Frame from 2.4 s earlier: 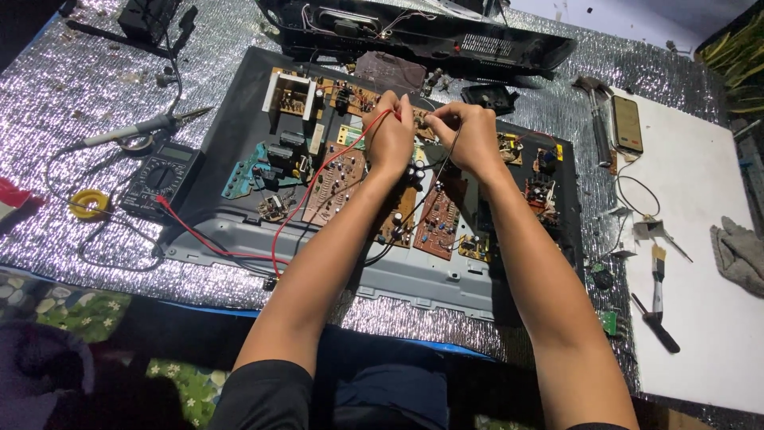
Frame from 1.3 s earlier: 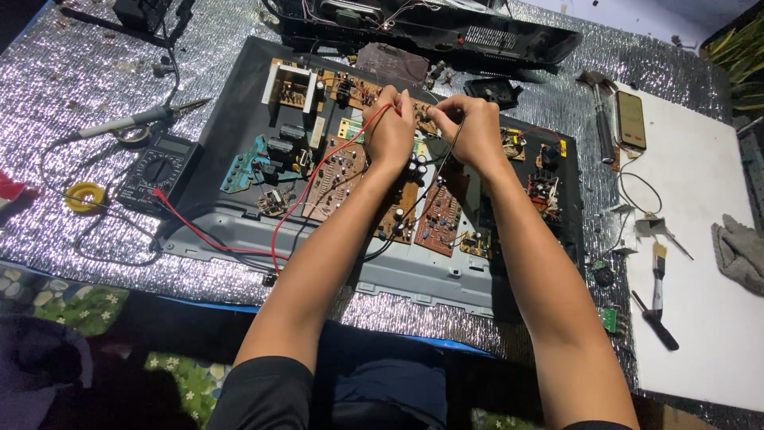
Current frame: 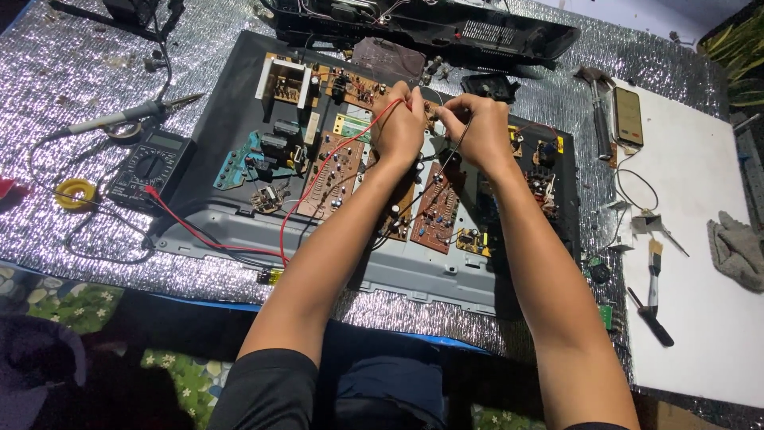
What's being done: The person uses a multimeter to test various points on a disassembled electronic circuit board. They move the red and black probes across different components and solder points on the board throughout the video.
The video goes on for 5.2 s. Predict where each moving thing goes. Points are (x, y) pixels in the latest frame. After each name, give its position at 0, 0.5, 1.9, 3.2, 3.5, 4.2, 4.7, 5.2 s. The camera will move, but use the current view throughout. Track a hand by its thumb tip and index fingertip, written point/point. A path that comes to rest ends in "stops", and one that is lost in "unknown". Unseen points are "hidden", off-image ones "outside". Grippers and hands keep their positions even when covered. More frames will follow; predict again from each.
red multimeter probe: (405, 104) (405, 104) (414, 101) (414, 99) (407, 98) (389, 99) stops
left hand: (415, 89)/(413, 110) (417, 89)/(413, 111) (421, 86)/(419, 105) (422, 87)/(417, 107) (417, 84)/(412, 106) (397, 85)/(394, 107) (402, 81)/(399, 105) (403, 83)/(400, 105)

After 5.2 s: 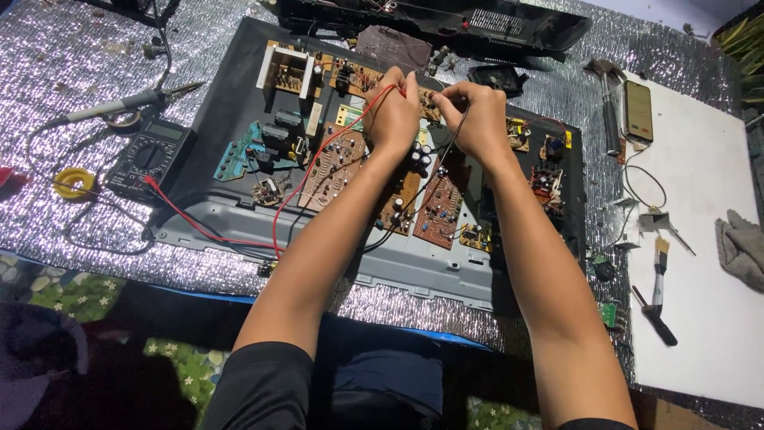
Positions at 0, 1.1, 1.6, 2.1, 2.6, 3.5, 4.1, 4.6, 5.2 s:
red multimeter probe: (400, 91) (400, 91) (398, 89) (399, 90) (399, 91) (397, 93) (382, 84) (391, 72) (395, 75)
left hand: (408, 74)/(405, 97) (408, 76)/(405, 99) (406, 72)/(402, 95) (407, 73)/(402, 98) (407, 76)/(403, 99) (405, 77)/(401, 101) (391, 66)/(389, 92) (399, 61)/(398, 82) (402, 63)/(400, 85)

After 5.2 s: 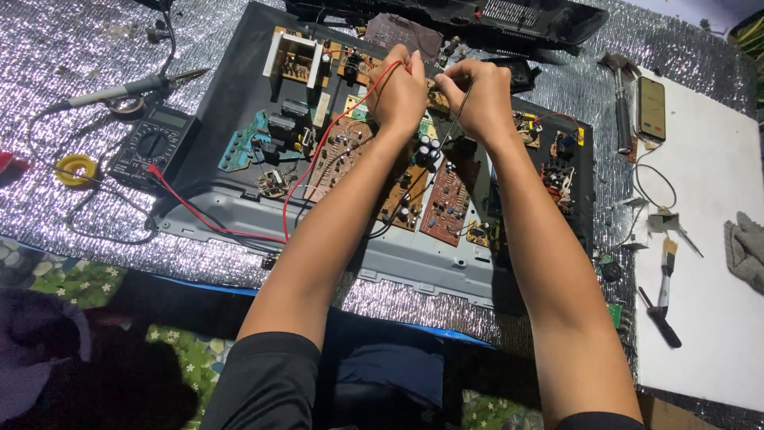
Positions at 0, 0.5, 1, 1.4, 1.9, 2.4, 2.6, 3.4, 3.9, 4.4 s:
red multimeter probe: (406, 66) (405, 66) (404, 63) (400, 67) (398, 68) (375, 83) (325, 146) (242, 302) (259, 286) (310, 204)
black multimeter probe: (458, 79) (460, 79) (459, 79) (457, 79) (458, 80) (472, 109) (469, 141) (452, 282) (480, 288) (587, 204)
left hand: (413, 53)/(410, 76) (413, 54)/(410, 76) (413, 47)/(412, 72) (406, 50)/(403, 76) (406, 51)/(403, 77) (383, 48)/(383, 82) (335, 106)/(338, 135) (245, 263)/(249, 293) (268, 260)/(262, 270) (324, 164)/(325, 200)
right hand: (438, 75)/(441, 82) (439, 76)/(442, 81) (442, 77)/(442, 81) (436, 74)/(438, 82) (439, 77)/(441, 84) (447, 105)/(450, 108) (450, 138)/(448, 132) (449, 291)/(451, 279) (476, 300)/(485, 292) (588, 218)/(603, 220)

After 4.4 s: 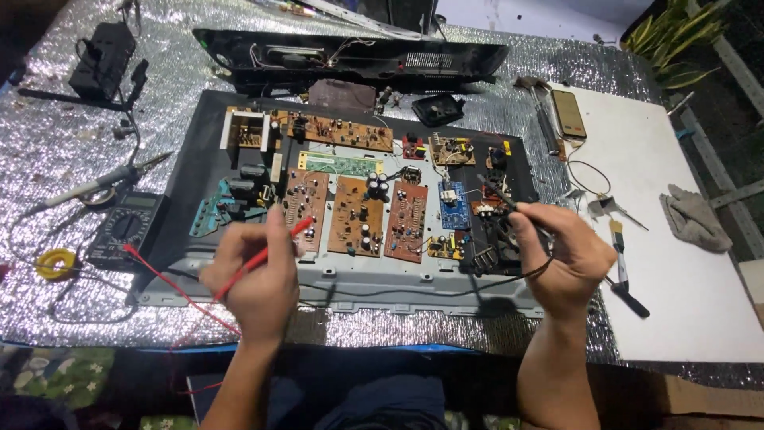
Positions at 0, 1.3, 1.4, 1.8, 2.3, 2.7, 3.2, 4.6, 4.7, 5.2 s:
red multimeter probe: (278, 242) (374, 142) (376, 144) (386, 155) (396, 160) (399, 161) (400, 163) (388, 158) (387, 158) (395, 161)
black multimeter probe: (506, 201) (467, 162) (463, 164) (451, 165) (446, 166) (444, 165) (446, 165) (438, 172) (437, 174) (449, 164)
left hand: (284, 208)/(291, 237) (383, 118)/(377, 140) (383, 123)/(379, 144) (400, 143)/(394, 163) (410, 149)/(401, 168) (414, 149)/(402, 168) (414, 154)/(402, 170) (404, 149)/(396, 167) (402, 150)/(393, 165) (410, 150)/(400, 167)
right hand: (510, 212)/(521, 210) (459, 158)/(459, 156) (454, 161)/(451, 158) (440, 162)/(436, 162) (435, 163)/(431, 165) (433, 162)/(430, 164) (435, 160)/(433, 163) (426, 170)/(420, 172) (425, 171)/(419, 173) (441, 158)/(439, 161)

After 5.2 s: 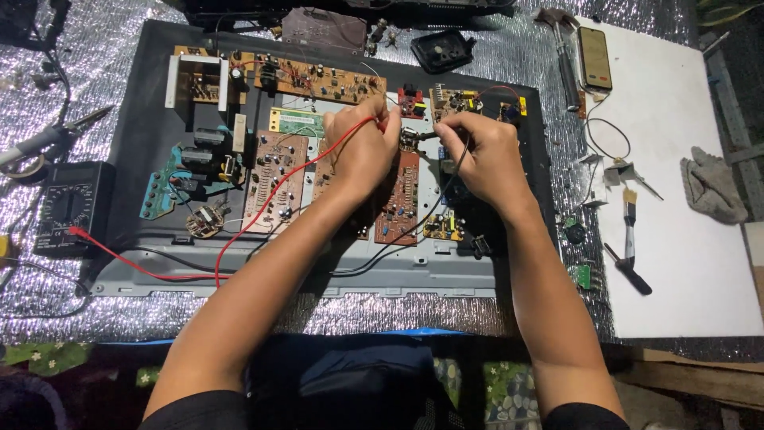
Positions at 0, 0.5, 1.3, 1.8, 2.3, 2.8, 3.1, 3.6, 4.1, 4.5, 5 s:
black multimeter probe: (446, 131) (441, 134) (440, 131) stops
right hand: (437, 124)/(434, 126) (432, 130)/(427, 131) (428, 124)/(425, 127) (423, 123)/(420, 126) stops

